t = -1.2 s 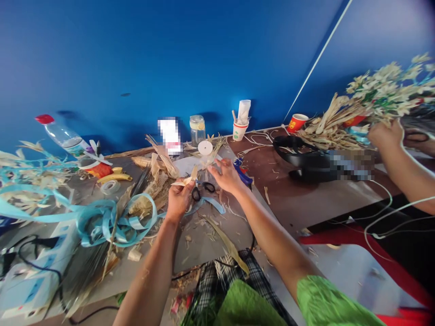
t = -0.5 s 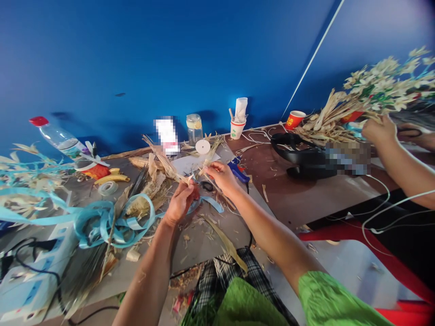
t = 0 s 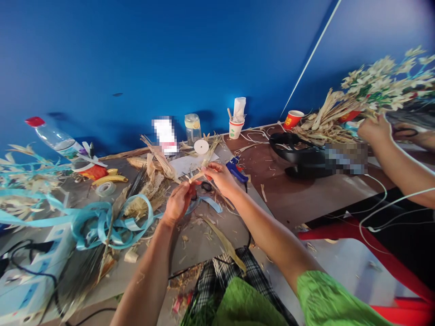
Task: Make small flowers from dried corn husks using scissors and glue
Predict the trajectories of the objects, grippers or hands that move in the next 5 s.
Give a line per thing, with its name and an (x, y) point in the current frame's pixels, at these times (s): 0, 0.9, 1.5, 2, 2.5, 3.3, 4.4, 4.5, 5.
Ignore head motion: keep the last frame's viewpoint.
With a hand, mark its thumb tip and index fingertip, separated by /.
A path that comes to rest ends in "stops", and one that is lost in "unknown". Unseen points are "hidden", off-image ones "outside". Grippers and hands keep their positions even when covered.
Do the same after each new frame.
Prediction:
small corn husk flower: (196, 177) (199, 181) (199, 181) (198, 181) (195, 175) (188, 174) (177, 174) (176, 172) (181, 175)
blue hot glue gun: (236, 169) (236, 169) (236, 169) (236, 169) (236, 169) (231, 166) (217, 168) (213, 166) (217, 171)
left hand: (190, 183)/(198, 185) (196, 187)/(193, 182) (195, 187)/(192, 183) (195, 188)/(194, 183) (193, 186)/(190, 183) (187, 185)/(185, 186) (176, 183)/(176, 182) stops
right hand: (202, 167)/(207, 176) (198, 173)/(202, 180) (198, 175)/(200, 181) (197, 175)/(198, 180) (206, 163)/(203, 174) (233, 173)/(240, 168) (217, 174)/(206, 173) (210, 179)/(204, 175) (214, 177)/(210, 180)

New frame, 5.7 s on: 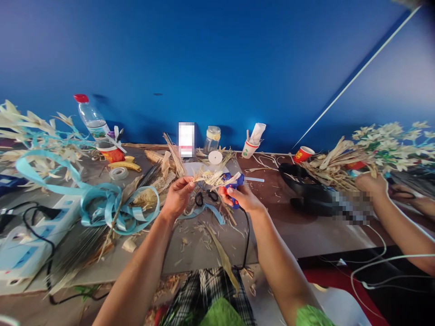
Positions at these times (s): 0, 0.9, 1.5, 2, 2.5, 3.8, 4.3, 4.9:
right hand: (227, 190)/(224, 193) (228, 191)/(223, 190) (228, 190)/(224, 190) (228, 191)/(224, 191) (228, 192)/(225, 193) (234, 188)/(227, 192) (230, 182)/(238, 184) (209, 185)/(205, 182)

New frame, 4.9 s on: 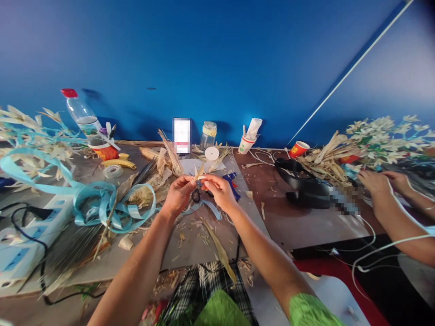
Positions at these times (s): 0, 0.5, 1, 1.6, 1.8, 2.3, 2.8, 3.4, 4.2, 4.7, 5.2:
small corn husk flower: (200, 175) (199, 175) (197, 176) (208, 179) (209, 179) (208, 177) (209, 177) (210, 179) stops
left hand: (196, 182)/(194, 181) (195, 181)/(197, 179) (191, 182)/(194, 180) (201, 185)/(202, 188) (203, 186)/(202, 188) (205, 184)/(203, 186) (204, 185)/(203, 190) (204, 186)/(200, 189) (205, 188)/(205, 190) (204, 188)/(203, 190) (206, 187)/(207, 188)
right hand: (206, 182)/(202, 178) (201, 188)/(195, 180) (198, 193)/(193, 180) (203, 184)/(202, 180) (203, 185)/(202, 182) (205, 184)/(205, 183) (206, 185)/(204, 186) (223, 178)/(212, 174) (216, 175)/(217, 185) (216, 181)/(218, 185) (215, 179)/(218, 185)

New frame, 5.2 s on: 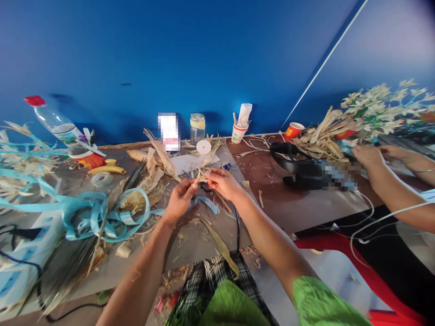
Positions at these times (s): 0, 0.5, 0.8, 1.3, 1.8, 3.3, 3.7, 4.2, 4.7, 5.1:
small corn husk flower: (200, 178) (201, 179) (202, 179) (201, 180) (202, 180) (202, 176) (191, 171) (181, 171) (178, 168) (174, 167)
blue hot glue gun: (226, 169) (226, 169) (226, 169) (226, 169) (226, 169) (226, 169) (226, 169) (221, 174) (221, 173) (219, 162)
left hand: (198, 185)/(200, 185) (198, 187)/(200, 181) (199, 187)/(201, 181) (198, 186)/(197, 187) (199, 186)/(196, 187) (195, 185)/(196, 179) (188, 180)/(188, 179) (185, 179)/(180, 178) (181, 177)/(181, 180) (176, 178)/(177, 179)
right hand: (205, 175)/(210, 181) (204, 176)/(204, 181) (203, 177)/(203, 181) (205, 175)/(206, 182) (211, 175)/(211, 174) (211, 166)/(205, 177) (219, 163)/(217, 165) (218, 180)/(228, 172) (221, 180)/(227, 177) (222, 167)/(214, 169)

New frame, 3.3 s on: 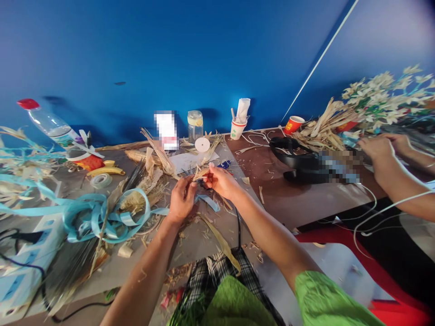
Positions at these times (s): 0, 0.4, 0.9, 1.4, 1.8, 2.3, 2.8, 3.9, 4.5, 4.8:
small corn husk flower: (200, 175) (189, 170) (179, 170) (176, 167) (172, 166) (171, 168) stops
blue hot glue gun: (224, 168) (224, 168) (220, 171) (220, 170) (217, 160) (201, 183) (199, 183) (198, 182) (198, 182) (202, 180)
left hand: (194, 184)/(195, 178) (187, 179)/(187, 178) (183, 178)/(179, 177) (179, 176)/(179, 179) (174, 177)/(176, 178) stops
right hand: (210, 164)/(203, 175) (217, 161)/(216, 162) (217, 177)/(228, 169) (220, 177)/(226, 175) (221, 165)/(212, 166) (198, 192)/(196, 189) (196, 192)/(195, 190) (194, 191)/(200, 194) (194, 191)/(200, 193) (198, 187)/(199, 187)

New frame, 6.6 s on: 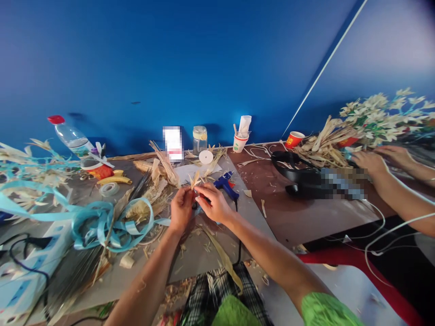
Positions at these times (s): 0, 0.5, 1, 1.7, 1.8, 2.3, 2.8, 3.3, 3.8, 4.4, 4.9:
small corn husk flower: (194, 181) (194, 182) (194, 182) (174, 177) (172, 177) (167, 177) (165, 179) (158, 178) (168, 176) (175, 179) (175, 179)
long dried corn husk bundle: (166, 164) (166, 164) (166, 164) (166, 164) (166, 164) (166, 164) (166, 164) (165, 163) (194, 143) (200, 143) (200, 145)
left hand: (192, 192)/(195, 190) (190, 192)/(194, 192) (190, 193)/(192, 196) (177, 186)/(182, 187) (175, 185)/(179, 185) (173, 185)/(174, 186) (167, 185)/(171, 189) (160, 187)/(163, 188) (173, 187)/(174, 187) (178, 188)/(177, 187) (176, 188)/(177, 187)
right hand: (198, 198)/(192, 188) (200, 199)/(191, 189) (199, 201)/(191, 191) (218, 183)/(210, 176) (221, 181)/(212, 176) (224, 173)/(220, 171) (191, 181)/(191, 180) (169, 184)/(176, 179) (192, 178)/(195, 170) (199, 181)/(202, 174) (199, 181)/(203, 174)

